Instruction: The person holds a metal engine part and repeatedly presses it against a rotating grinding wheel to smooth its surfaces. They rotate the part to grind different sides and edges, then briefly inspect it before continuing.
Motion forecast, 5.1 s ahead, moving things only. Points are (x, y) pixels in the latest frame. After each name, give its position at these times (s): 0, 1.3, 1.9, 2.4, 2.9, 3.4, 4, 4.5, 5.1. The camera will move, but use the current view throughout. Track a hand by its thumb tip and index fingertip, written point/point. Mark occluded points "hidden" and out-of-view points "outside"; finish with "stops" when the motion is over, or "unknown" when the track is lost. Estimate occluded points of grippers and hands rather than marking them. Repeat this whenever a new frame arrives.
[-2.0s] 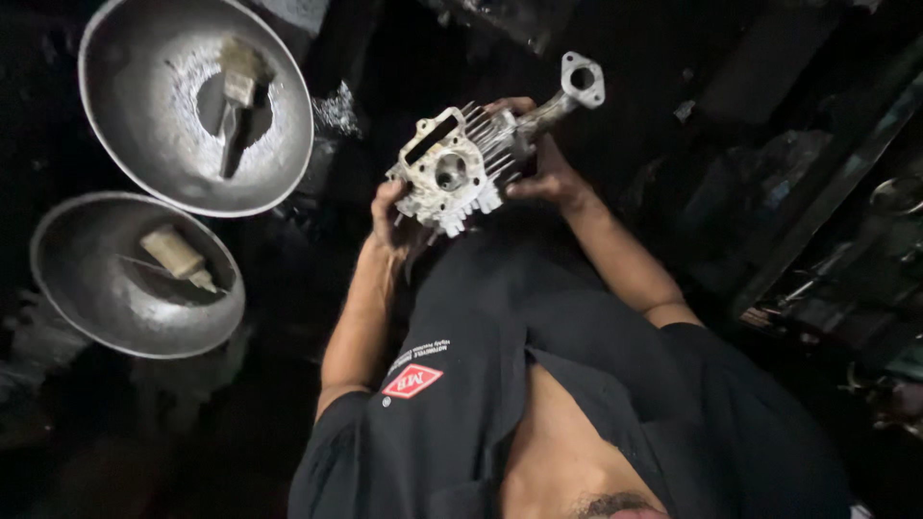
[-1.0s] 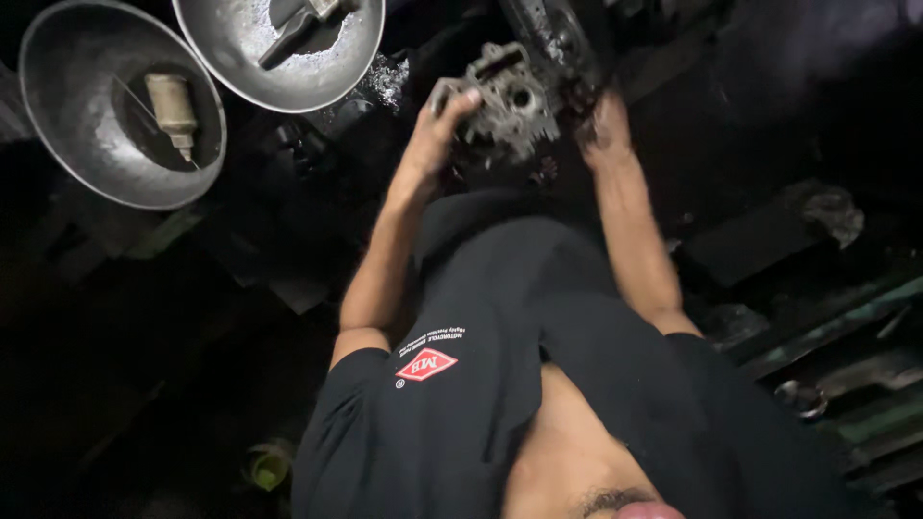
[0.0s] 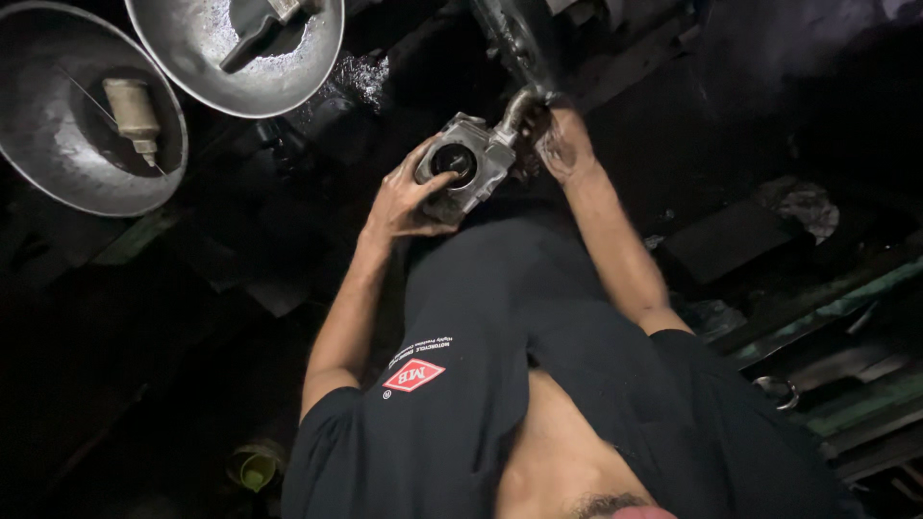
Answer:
metal cylinder head with intake pipe: (467, 164) (468, 138) (502, 127) (489, 134) (476, 161) (555, 200) (459, 162) (455, 124) (492, 108)
left hand: (453, 229)/(458, 173) (436, 199)/(453, 152) (461, 192)/(490, 137) (449, 204)/(480, 148) (449, 200)/(459, 183) (501, 227)/(481, 121) (429, 160)/(438, 147) (426, 120)/(424, 108) (471, 104)/(467, 97)
right hand: (542, 95)/(525, 98) (548, 78)/(534, 76) (598, 89)/(588, 85) (568, 87)/(570, 102) (577, 102)/(546, 108) (612, 199)/(586, 136) (590, 139)/(579, 134) (568, 93)/(567, 104) (621, 82)/(616, 91)

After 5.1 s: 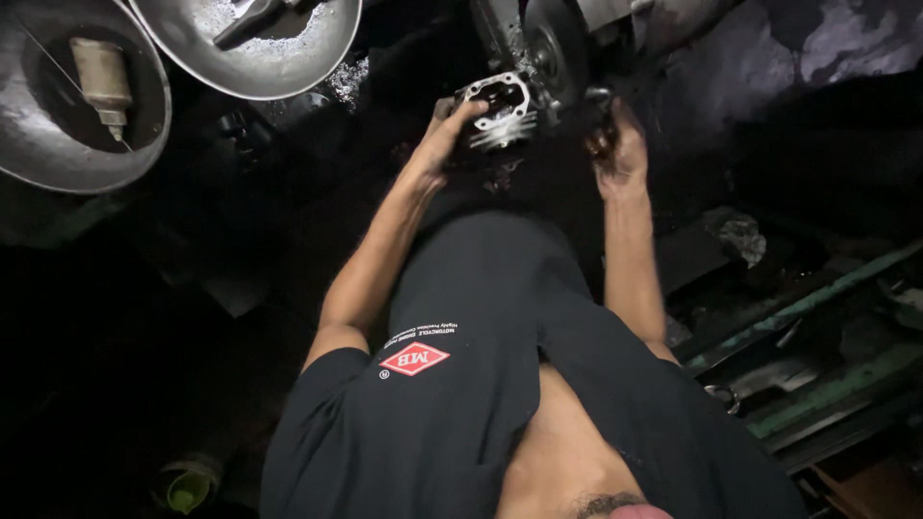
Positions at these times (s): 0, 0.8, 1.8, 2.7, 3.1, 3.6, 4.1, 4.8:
metal cylinder head with intake pipe: (496, 112) (488, 119) (503, 125) (503, 140) (494, 147) (526, 192) (493, 193) (482, 107)
left hand: (482, 105)/(472, 100) (478, 119)/(452, 69) (498, 170)/(473, 98) (496, 192)/(487, 132) (486, 199)/(483, 147) (507, 240)/(507, 200) (447, 179)/(475, 163) (440, 88)/(466, 98)
right hand: (615, 102)/(609, 110) (591, 101)/(589, 107) (597, 101)/(596, 100) (580, 96)/(574, 81) (567, 99)/(558, 90) (569, 191)/(530, 163) (523, 255)/(542, 160) (556, 96)/(556, 84)

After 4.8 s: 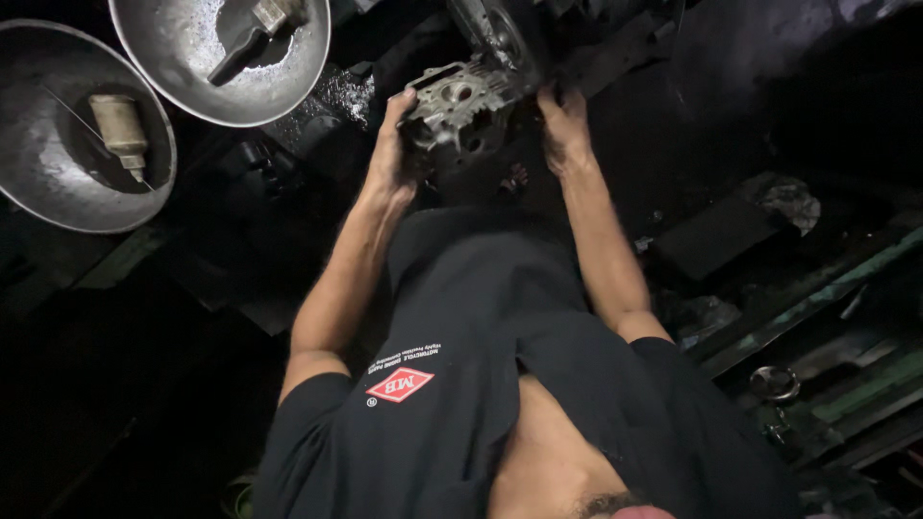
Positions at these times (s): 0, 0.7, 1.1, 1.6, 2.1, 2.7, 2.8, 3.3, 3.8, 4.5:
metal cylinder head with intake pipe: (461, 105) (458, 130) (465, 128) (485, 124) (461, 127) (458, 116) (453, 121) (483, 107) (451, 138) (445, 129)
left hand: (409, 93)/(442, 99) (418, 134)/(415, 125) (419, 123)/(424, 101) (447, 110)/(450, 104) (420, 127)/(419, 110) (412, 83)/(419, 95) (412, 101)/(417, 109) (461, 132)/(459, 127) (432, 168)/(433, 159) (423, 143)/(425, 143)
right hand: (540, 81)/(539, 69) (530, 101)/(520, 95) (569, 90)/(552, 115) (599, 89)/(592, 118) (570, 99)/(558, 115) (562, 101)/(556, 105) (553, 97)/(546, 102) (585, 92)/(578, 87) (534, 110)/(527, 97) (534, 95)/(531, 93)

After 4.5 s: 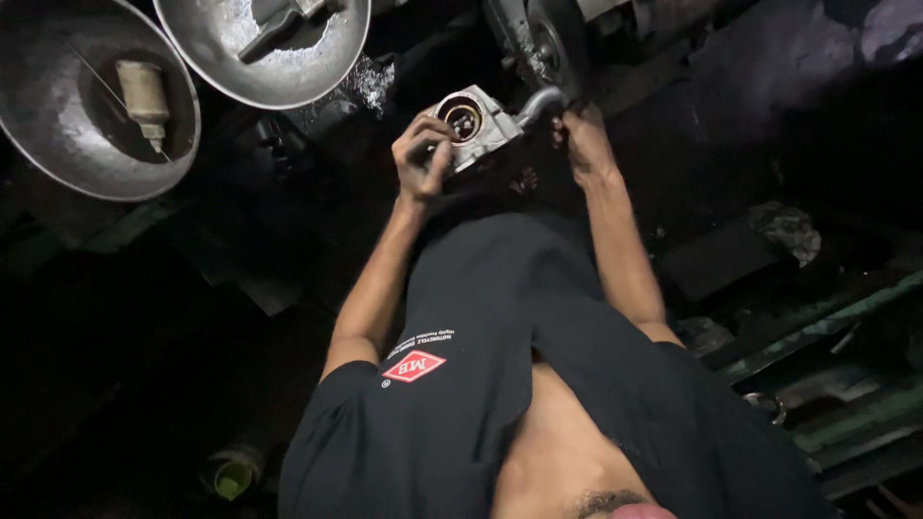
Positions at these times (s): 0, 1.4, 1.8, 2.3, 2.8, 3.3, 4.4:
metal cylinder head with intake pipe: (470, 130) (497, 137) (526, 126) (552, 199) (549, 163) (558, 148) (662, 206)
left hand: (449, 143)/(451, 143) (470, 171)/(473, 159) (476, 146)/(484, 136) (509, 169)/(525, 177) (527, 196)/(523, 121) (552, 135)/(539, 98) (628, 240)/(669, 145)
right hand: (561, 105)/(558, 103) (569, 122)/(561, 113) (645, 135)/(637, 124) (572, 219)/(582, 187) (595, 193)/(575, 165) (598, 154)/(565, 134) (665, 228)/(645, 228)

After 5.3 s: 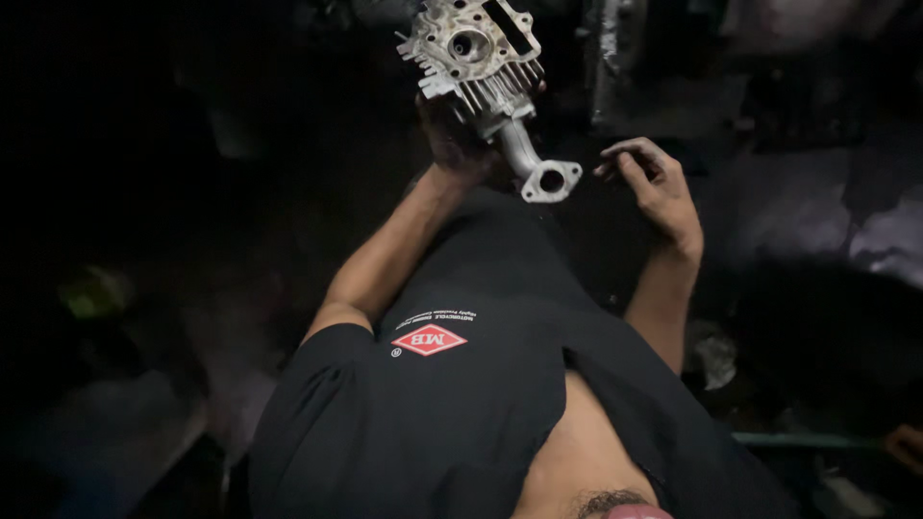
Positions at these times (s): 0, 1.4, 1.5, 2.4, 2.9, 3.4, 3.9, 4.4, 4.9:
metal cylinder head with intake pipe: (476, 55) (579, 133) (581, 115) (618, 156) (578, 95) (629, 191) (624, 229) (575, 171) (583, 139)
left hand: (443, 117)/(490, 75) (532, 160)/(551, 75) (545, 142)/(552, 66) (601, 172)/(614, 99) (557, 123)/(556, 48) (601, 202)/(630, 134) (579, 234)/(640, 197) (553, 143)/(565, 127) (567, 84)/(574, 88)
right hand: (616, 156)/(605, 154) (621, 179)/(602, 146) (628, 156)/(605, 138) (659, 201)/(645, 167) (626, 138)/(602, 106) (639, 268)/(631, 228) (614, 325)/(688, 321) (635, 178)/(600, 157) (636, 152)/(607, 127)

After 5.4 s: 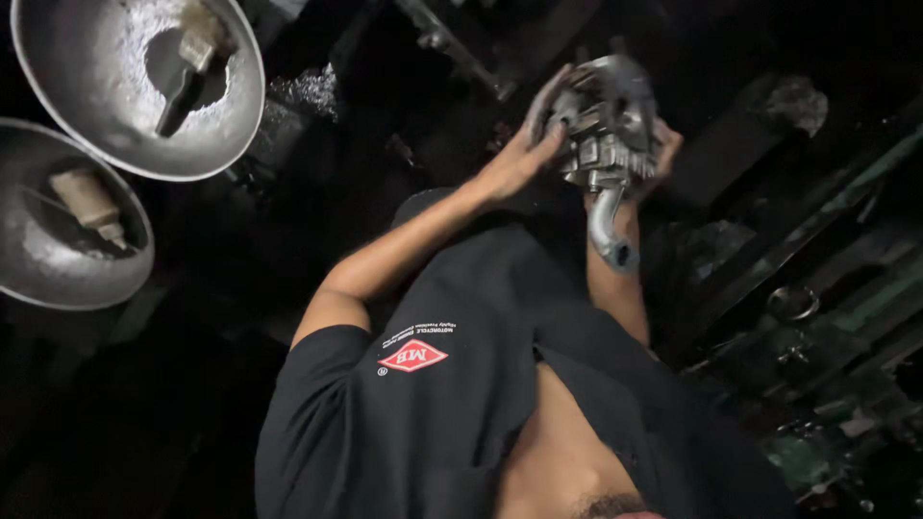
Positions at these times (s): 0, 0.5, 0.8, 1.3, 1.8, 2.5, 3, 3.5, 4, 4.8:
metal cylinder head with intake pipe: (603, 123) (565, 141) (475, 128) (504, 120) (645, 157) (523, 195) (492, 122) (480, 105) (501, 109) (474, 98)
left hand: (557, 136)/(557, 86) (485, 134)/(524, 147) (394, 122)/(439, 135) (433, 93)/(458, 105) (533, 190)/(550, 116) (510, 160)/(492, 130) (468, 166)/(437, 99) (458, 118)/(426, 68) (476, 101)/(451, 65) (453, 105)/(418, 67)
right hand: (652, 135)/(617, 117) (631, 143)/(594, 108) (531, 105)/(493, 104) (568, 97)/(524, 86) (690, 227)/(707, 121) (585, 134)/(518, 137) (534, 85)/(486, 95) (526, 74)/(472, 83) (546, 76)/(496, 78) (528, 66)/(470, 78)

